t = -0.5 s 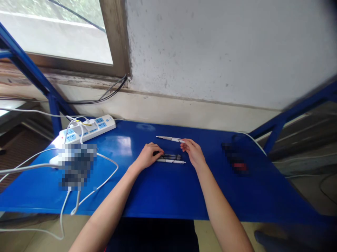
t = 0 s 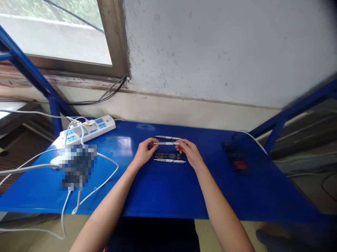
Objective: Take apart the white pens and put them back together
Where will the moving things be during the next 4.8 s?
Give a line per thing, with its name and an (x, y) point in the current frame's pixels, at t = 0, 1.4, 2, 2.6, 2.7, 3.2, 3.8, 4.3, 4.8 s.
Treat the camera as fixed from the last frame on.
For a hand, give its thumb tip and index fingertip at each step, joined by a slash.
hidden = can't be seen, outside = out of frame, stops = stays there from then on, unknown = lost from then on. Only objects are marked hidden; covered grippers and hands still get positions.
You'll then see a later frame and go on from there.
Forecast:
white pen (main barrel): (168, 143) (166, 143) (172, 141) (178, 139) (178, 139) (182, 137) (185, 139) (182, 135) (187, 136)
gray pen grip section: (161, 143) (158, 142) (155, 139) (155, 139) (155, 140) (151, 137) (151, 135) stops
left hand: (158, 144)/(159, 141) (154, 138)/(152, 148) (152, 137)/(153, 141) (153, 138)/(152, 138) (153, 138)/(152, 138) (150, 138)/(148, 138) (151, 138)/(151, 134) (153, 138)/(153, 137) (151, 139)/(150, 137)
right hand: (179, 141)/(176, 142) (177, 143)/(174, 142) (180, 140)/(178, 140) (184, 140)/(183, 140) (184, 140)/(183, 140) (187, 140)/(187, 140) (185, 140)/(183, 138) (181, 141)/(182, 137) (187, 141)/(187, 137)

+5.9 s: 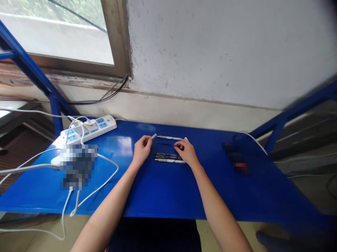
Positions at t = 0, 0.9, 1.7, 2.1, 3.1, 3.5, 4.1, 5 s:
white pen (main barrel): (186, 139) (187, 139) (188, 141) (190, 143) (178, 141) (171, 143) stops
gray pen grip section: (153, 137) (158, 139) (163, 146) (158, 141) (157, 141) (161, 144) stops
left hand: (153, 138)/(153, 140) (157, 141)/(157, 141) (160, 144)/(160, 148) (156, 141)/(158, 141) (156, 140)/(157, 141) (159, 141)/(158, 147) (160, 144)/(159, 143) (159, 141)/(159, 140)
right hand: (176, 146)/(174, 145) (180, 144)/(178, 146) (179, 142)/(175, 145) (192, 145)/(193, 146) (185, 140)/(182, 141) (181, 143)/(177, 141) stops

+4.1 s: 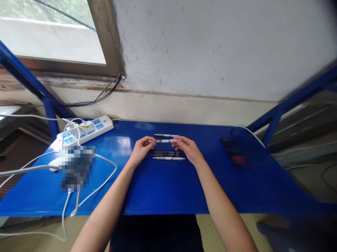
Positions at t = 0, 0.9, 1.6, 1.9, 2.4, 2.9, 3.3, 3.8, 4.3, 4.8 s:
right hand: (177, 141)/(173, 138) (178, 139)/(175, 139) (179, 138)/(177, 138) (178, 139)/(175, 138) (177, 140)/(174, 139) (178, 139)/(175, 138) (177, 140)/(174, 139) (184, 135)/(176, 134) (183, 136)/(176, 135) (175, 143)/(172, 145)

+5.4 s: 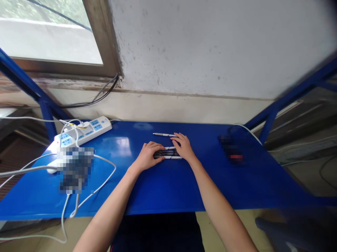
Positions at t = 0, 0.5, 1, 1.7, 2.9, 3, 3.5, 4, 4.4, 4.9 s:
white pen (main barrel): (166, 134) (171, 136) (174, 135) (165, 139) (167, 133) stops
gray pen grip section: (158, 134) (164, 131) (167, 130) (156, 139) (159, 133) (159, 133) (158, 132) (157, 131) (156, 130) (154, 130)
left hand: (165, 158)/(167, 150) (163, 153)/(165, 149) (157, 145)/(159, 144) (154, 141)/(154, 138) (156, 133)/(157, 136) (156, 133)/(156, 136) (156, 133)/(156, 134) (155, 132)/(155, 132) (155, 132)/(154, 129) (153, 131)/(153, 130)
right hand: (173, 141)/(170, 140) (180, 142)/(179, 141) (182, 138)/(180, 140) (177, 137)/(175, 145) (175, 132)/(173, 133) stops

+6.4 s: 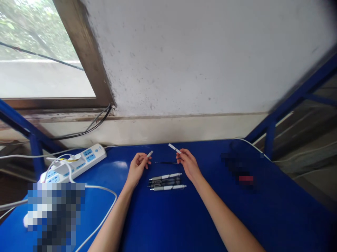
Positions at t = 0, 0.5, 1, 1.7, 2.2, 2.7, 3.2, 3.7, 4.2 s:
white pen (main barrel): (175, 148) (173, 150) (175, 154) (172, 157) stops
thin dark ink refill: (166, 162) (166, 162) (166, 162) (166, 162) (166, 162) (166, 162) (166, 162) (167, 161) (166, 156)
right hand: (180, 153)/(181, 151) (179, 152)/(177, 152) (177, 156)/(175, 154) (176, 159)/(172, 157) (183, 171)/(183, 168) unknown

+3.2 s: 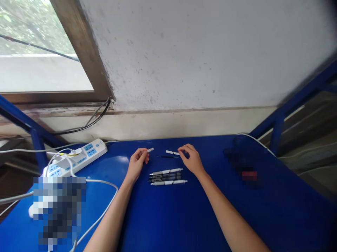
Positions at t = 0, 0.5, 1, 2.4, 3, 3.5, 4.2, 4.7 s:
white pen (main barrel): (173, 153) (173, 153) (173, 153) (171, 153) (171, 150) (165, 154) stops
gray pen grip section: (150, 150) (150, 152) (150, 151) (155, 155) (147, 150) (156, 156) stops
thin dark ink refill: (168, 157) (167, 157) (167, 151) (162, 155) (160, 149) hidden hidden hidden
left hand: (148, 151)/(148, 151) (147, 150)/(148, 157) (148, 151)/(149, 151) (154, 156)/(155, 154) (146, 150)/(146, 149) (153, 154)/(154, 157) (151, 153)/(153, 160) (150, 152)/(151, 160)
right hand: (181, 151)/(178, 152) (174, 158)/(173, 158) (175, 154)/(175, 157) (178, 152)/(174, 152) (179, 151)/(176, 151) (176, 152)/(173, 152) stops

